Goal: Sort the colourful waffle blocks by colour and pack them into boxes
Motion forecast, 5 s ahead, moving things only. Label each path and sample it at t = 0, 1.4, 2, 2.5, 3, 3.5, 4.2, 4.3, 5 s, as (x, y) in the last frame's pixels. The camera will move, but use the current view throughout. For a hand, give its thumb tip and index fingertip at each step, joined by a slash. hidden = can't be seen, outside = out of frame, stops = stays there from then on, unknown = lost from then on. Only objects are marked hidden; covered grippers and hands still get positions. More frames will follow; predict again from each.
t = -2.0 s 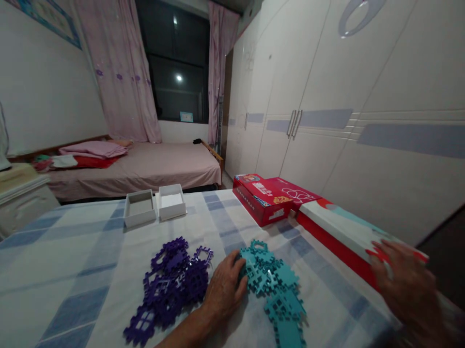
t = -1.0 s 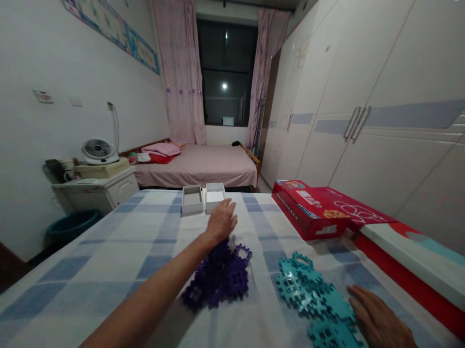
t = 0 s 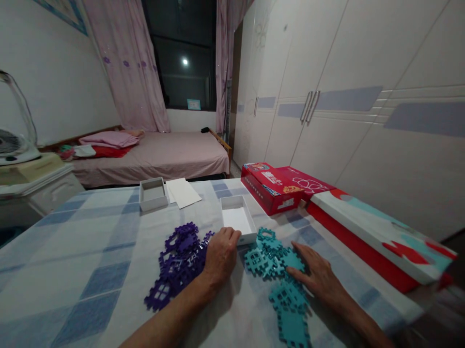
handful of teal waffle blocks: (270, 257) (262, 253) (275, 232) (273, 206) (233, 219) stops
teal waffle block: hidden hidden (257, 239) (257, 239) (257, 239) (257, 239) (257, 239) (257, 239) (266, 223)
left hand: (234, 240)/(239, 237) (233, 249)/(237, 229) (232, 249)/(238, 229) (232, 248)/(238, 229) (233, 248)/(240, 228) (237, 251)/(244, 228) (244, 244)/(246, 247) (249, 252)/(249, 251) (246, 267)/(251, 264)
right hand: (290, 264)/(289, 245) (262, 273)/(256, 231) (272, 237)/(267, 223) (267, 207)/(268, 206) (251, 213)/(251, 206) (281, 254)/(277, 245) (251, 212)/(252, 208) (253, 224)/(254, 217) (268, 220)/(266, 214)

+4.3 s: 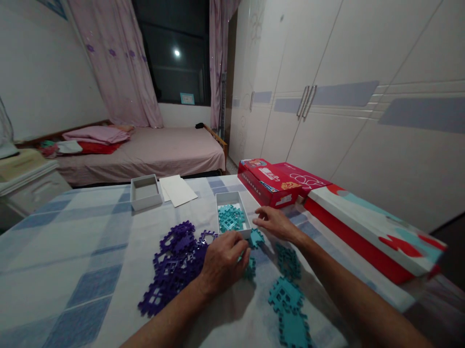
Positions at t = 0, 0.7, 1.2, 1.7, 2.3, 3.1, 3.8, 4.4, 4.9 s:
teal waffle block: (256, 237) (264, 220) (227, 207) (227, 207) (227, 207) hidden hidden hidden hidden
teal waffle block: (249, 267) hidden hidden hidden hidden (227, 204) (226, 207) hidden hidden
small bunch of teal waffle blocks: (288, 261) (288, 261) (288, 261) (288, 257) (286, 259) (286, 260) (284, 232) (231, 212) (231, 212)
stack of teal waffle blocks: (290, 309) (290, 309) (290, 309) (290, 309) (290, 309) (290, 309) (290, 309) (290, 309) (284, 301)
left hand: (248, 250)/(248, 250) (245, 265)/(250, 262) (244, 263)/(252, 260) (242, 265)/(258, 263) (242, 267)/(247, 261) (237, 223)/(244, 217) (235, 250)/(240, 240) stops
right hand: (252, 221)/(252, 214) (267, 217)/(265, 211) (258, 214)/(257, 205) (285, 263)/(281, 249) (286, 265)/(283, 259) (288, 272)/(275, 256) (277, 237)/(275, 230) (252, 216)/(250, 206) (292, 329)/(280, 274)

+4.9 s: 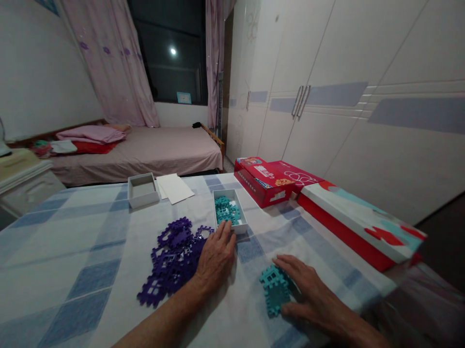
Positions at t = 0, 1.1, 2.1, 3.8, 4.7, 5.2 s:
long white card: (176, 189) (176, 189) (176, 189) hidden (226, 211) (231, 207)
stack of teal waffle blocks: (276, 289) (226, 209) (226, 209) hidden hidden hidden
left hand: (231, 245)/(234, 237) (230, 243)/(234, 236) (232, 242)/(234, 233) (237, 238)/(240, 221) (225, 241)/(225, 217) (229, 245)/(223, 221)
right hand: (283, 313)/(273, 265) (248, 216)/(249, 217) (227, 194)/(235, 193) unknown

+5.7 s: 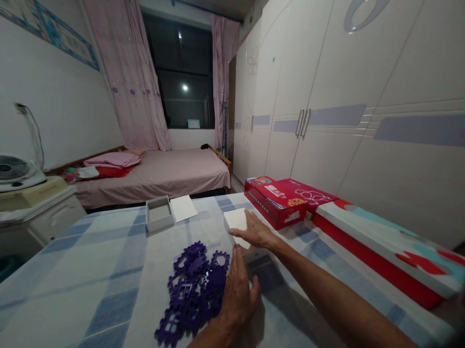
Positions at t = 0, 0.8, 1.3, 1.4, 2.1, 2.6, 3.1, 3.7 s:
white cardboard box: (245, 244) (330, 258) (339, 266) (344, 265) stops
white box with grey interior: (159, 214) (159, 214) (159, 214) (159, 214) (160, 211) (187, 198) (259, 246) (271, 251)
long white card: (242, 226) (333, 241) (340, 247) (348, 252) stops
left hand: (252, 278)/(240, 249) (252, 282)/(252, 253) (255, 289)/(259, 258) (259, 292)/(262, 259) (162, 224)/(162, 216) (187, 220)/(189, 217) (251, 267)/(255, 270) (270, 281)/(273, 281)
right hand: (228, 234)/(243, 212) (323, 249)/(323, 226) (334, 254)/(329, 238) (323, 249)/(319, 233) (271, 250)/(265, 243) (262, 259)/(256, 245) (321, 305)/(316, 274) (425, 331)/outside

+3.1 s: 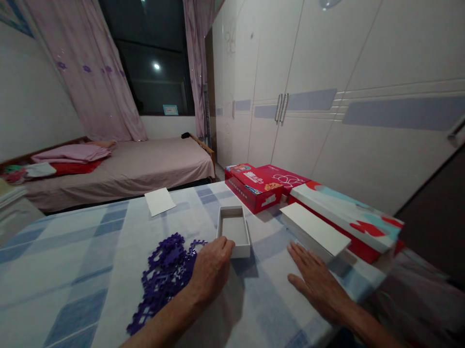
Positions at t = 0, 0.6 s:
white box with grey interior: (234, 230) (246, 234)
left hand: (226, 251)/(230, 252) (244, 260)/(248, 260)
right hand: (289, 273)/(286, 248) (365, 279)/(365, 293)

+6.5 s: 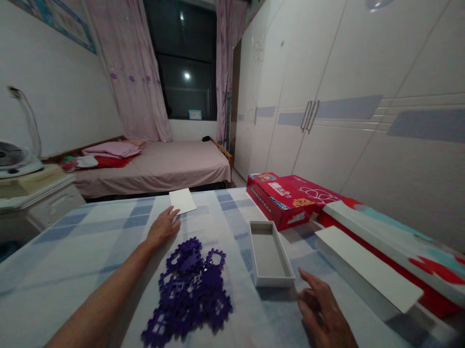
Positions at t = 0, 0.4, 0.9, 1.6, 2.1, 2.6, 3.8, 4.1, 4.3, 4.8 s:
white cardboard box: (357, 276) (357, 276) (357, 276) (357, 276) (357, 276) (357, 276) (349, 271) (350, 268) (348, 266) (361, 279)
white box with grey interior: (270, 254) (273, 257) (281, 268) stops
long white card: (365, 264) (365, 264) (365, 264) (365, 264) (365, 264) (365, 264) (359, 257) (356, 253) (354, 251) (366, 266)
small white card: (182, 201) (182, 201) (172, 209) (172, 214) stops
handful of purple waffle blocks: (209, 283) (209, 283) (209, 283) (213, 292) (216, 283) (269, 246) (278, 271) stops
left hand: (178, 220)/(179, 211) (181, 216)/(180, 219) (186, 219)/(186, 216) (210, 251)/(213, 244) (201, 247)/(209, 249) (199, 247)/(207, 252) (203, 251)/(208, 253) (204, 251)/(208, 253) (205, 252)/(209, 253) (201, 249)/(208, 253)
right hand: (303, 301)/(300, 274) (301, 302)/(294, 280) (313, 301)/(306, 288) outside/(215, 279) (216, 299)/(216, 272) (258, 255)/(265, 237) (345, 260)/(368, 247) (343, 255)/(359, 248) (340, 253)/(356, 246) (297, 286)/(292, 257)

